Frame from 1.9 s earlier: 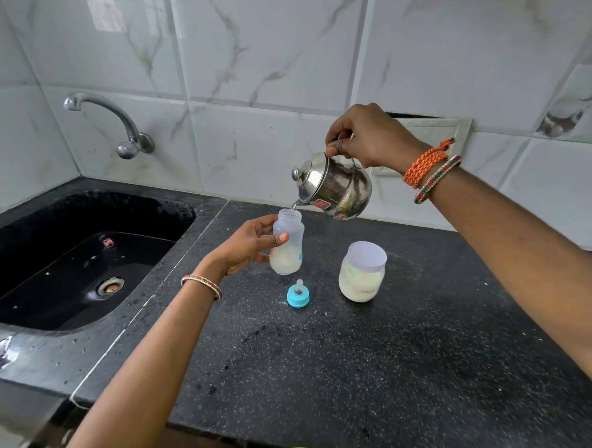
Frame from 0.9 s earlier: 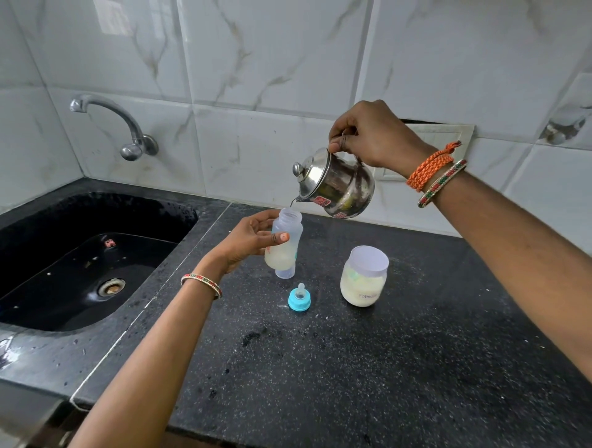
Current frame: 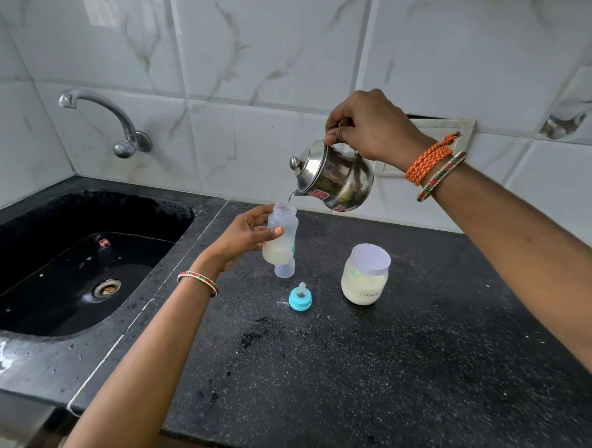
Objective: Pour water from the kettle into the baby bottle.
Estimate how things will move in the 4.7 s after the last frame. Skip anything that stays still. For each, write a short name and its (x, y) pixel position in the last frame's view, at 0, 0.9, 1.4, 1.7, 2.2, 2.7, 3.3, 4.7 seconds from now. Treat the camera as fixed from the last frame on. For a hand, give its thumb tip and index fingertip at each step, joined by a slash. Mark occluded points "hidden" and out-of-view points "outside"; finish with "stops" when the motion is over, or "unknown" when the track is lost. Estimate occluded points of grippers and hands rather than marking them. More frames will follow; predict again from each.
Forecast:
small steel kettle: (336, 177) (327, 189) (324, 186) (329, 188) (334, 184) (346, 181) (349, 181) (346, 185)
translucent baby bottle: (280, 236) (280, 243) (276, 238) (276, 242) (282, 242) (292, 236) (296, 237) (298, 239)
left hand: (286, 228)/(285, 208) (281, 239)/(285, 219) (282, 234)/(283, 212) (281, 238)/(284, 216) (286, 238)/(286, 216) (302, 235)/(297, 214) (306, 232)/(303, 214) (307, 234)/(305, 216)
right hand: (328, 131)/(325, 131) (319, 145)/(314, 146) (320, 141)/(312, 146) (327, 143)/(318, 148) (329, 137)/(321, 142) (342, 137)/(335, 144) (351, 140)/(344, 150) (349, 145)/(342, 157)

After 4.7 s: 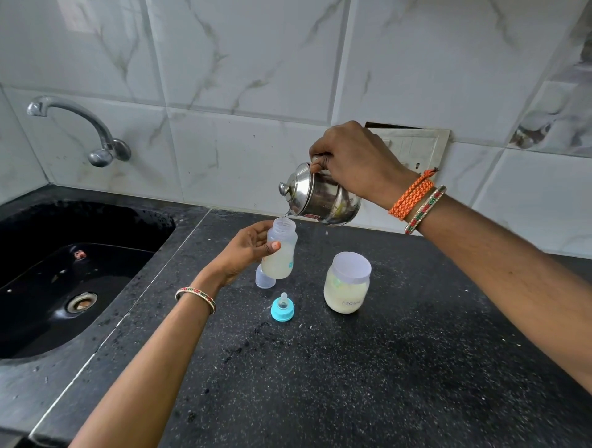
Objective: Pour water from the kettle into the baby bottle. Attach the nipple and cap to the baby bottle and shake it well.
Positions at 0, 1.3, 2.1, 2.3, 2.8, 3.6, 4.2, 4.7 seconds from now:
small steel kettle: (324, 196) (324, 192) (306, 228) (305, 231) (307, 213) (298, 217) stops
translucent baby bottle: (279, 249) (277, 247) (255, 295) stops
left hand: (285, 246)/(285, 227) (278, 243)/(281, 226) (259, 296)/(258, 274) (256, 297)/(254, 275) (282, 212)/(288, 211) (281, 218)/(284, 219) (229, 275)/(236, 253) (266, 301)/(256, 274)
right hand: (326, 156)/(319, 168) (326, 149)/(317, 154) (328, 209)/(327, 209) (327, 214)/(325, 214) (329, 207)/(325, 204) (315, 211)/(315, 207) (288, 287)/(289, 275) (284, 298)/(280, 295)

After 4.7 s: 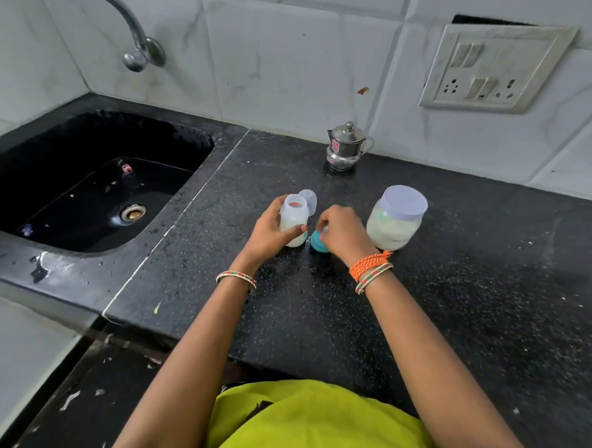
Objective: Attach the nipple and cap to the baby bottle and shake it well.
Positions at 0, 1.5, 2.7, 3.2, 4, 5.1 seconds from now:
translucent baby bottle: (294, 221) (294, 229) (295, 227) (297, 229) (296, 231) (285, 212)
bottle nipple with turquoise ring: (319, 240) (297, 200) (289, 205) (294, 198) (296, 214) (301, 171)
left hand: (306, 229)/(297, 200) (300, 236)/(294, 210) (296, 238)/(295, 201) (293, 240)/(296, 212) (294, 240)/(294, 206) (270, 167)/(302, 188)
right hand: (325, 228)/(321, 224) (277, 212)/(301, 189) (293, 203)/(283, 194) (273, 206)/(302, 190) (276, 195)/(296, 182) (298, 175)/(286, 165)

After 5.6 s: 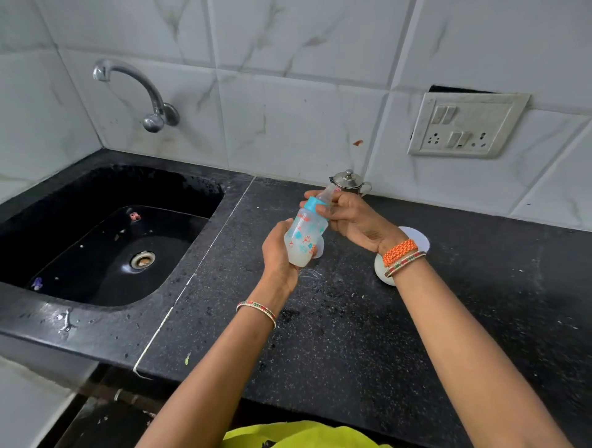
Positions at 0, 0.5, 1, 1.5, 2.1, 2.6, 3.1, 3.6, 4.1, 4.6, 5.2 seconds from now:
translucent baby bottle: (304, 237) (314, 246) (315, 243) (277, 244) (288, 241) (297, 237) (402, 139) (315, 215) (309, 219) (363, 186) (361, 178)
bottle nipple with turquoise ring: (318, 203) (336, 205) (334, 203) (287, 215) (298, 215) (302, 202) (449, 150) (335, 176) (330, 190) (403, 160) (406, 177)
clear bottle cap: (318, 248) (317, 247) (315, 247) (314, 246) (304, 199) (309, 190) (465, 154) (343, 166) (339, 179) (418, 154) (434, 176)
left hand: (294, 223)/(300, 227) (296, 238)/(315, 245) (301, 233)/(325, 243) (255, 240)/(266, 245) (275, 237)/(284, 240) (285, 235)/(305, 234) (272, 210)/(288, 222) (301, 205)/(327, 231) (278, 204)/(283, 209) (268, 218)/(280, 218) (275, 200)/(290, 200)
right hand: (308, 211)/(304, 198) (312, 206)/(313, 214) (309, 205)/(312, 202) (307, 236)/(328, 223) (303, 194)/(302, 183) (297, 191)/(306, 178) (399, 132)/(445, 138) (322, 194)/(342, 153) (305, 192)/(340, 165) (383, 153)/(401, 147) (364, 183)/(423, 169)

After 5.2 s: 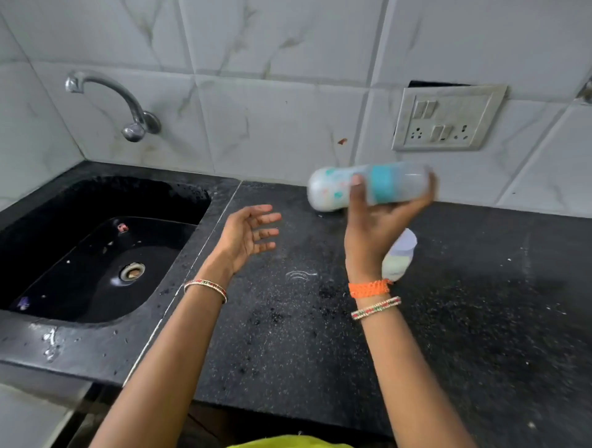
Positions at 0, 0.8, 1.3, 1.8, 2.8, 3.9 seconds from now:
translucent baby bottle: (339, 188) (334, 183) (334, 206) (321, 228) (324, 253) (329, 259)
bottle nipple with turquoise ring: (383, 184) (362, 178) (373, 198) (351, 208) (328, 227) (332, 241)
clear bottle cap: (411, 181) (383, 174) (387, 196) (361, 201) (332, 217) (333, 234)
powder jar with lavender lid: (396, 255) (396, 255) (396, 255) (396, 255) (396, 255) (385, 203)
left hand: (259, 213)/(274, 212) (263, 221)/(275, 219) (269, 221)/(281, 220) (300, 230)/(322, 245) (287, 264)/(293, 259) (307, 211)/(312, 208)
right hand: (343, 193)/(400, 174) (330, 183)/(385, 157) (338, 198)/(367, 188) (332, 204)/(357, 198) (310, 233)/(333, 207) (371, 214)/(389, 186)

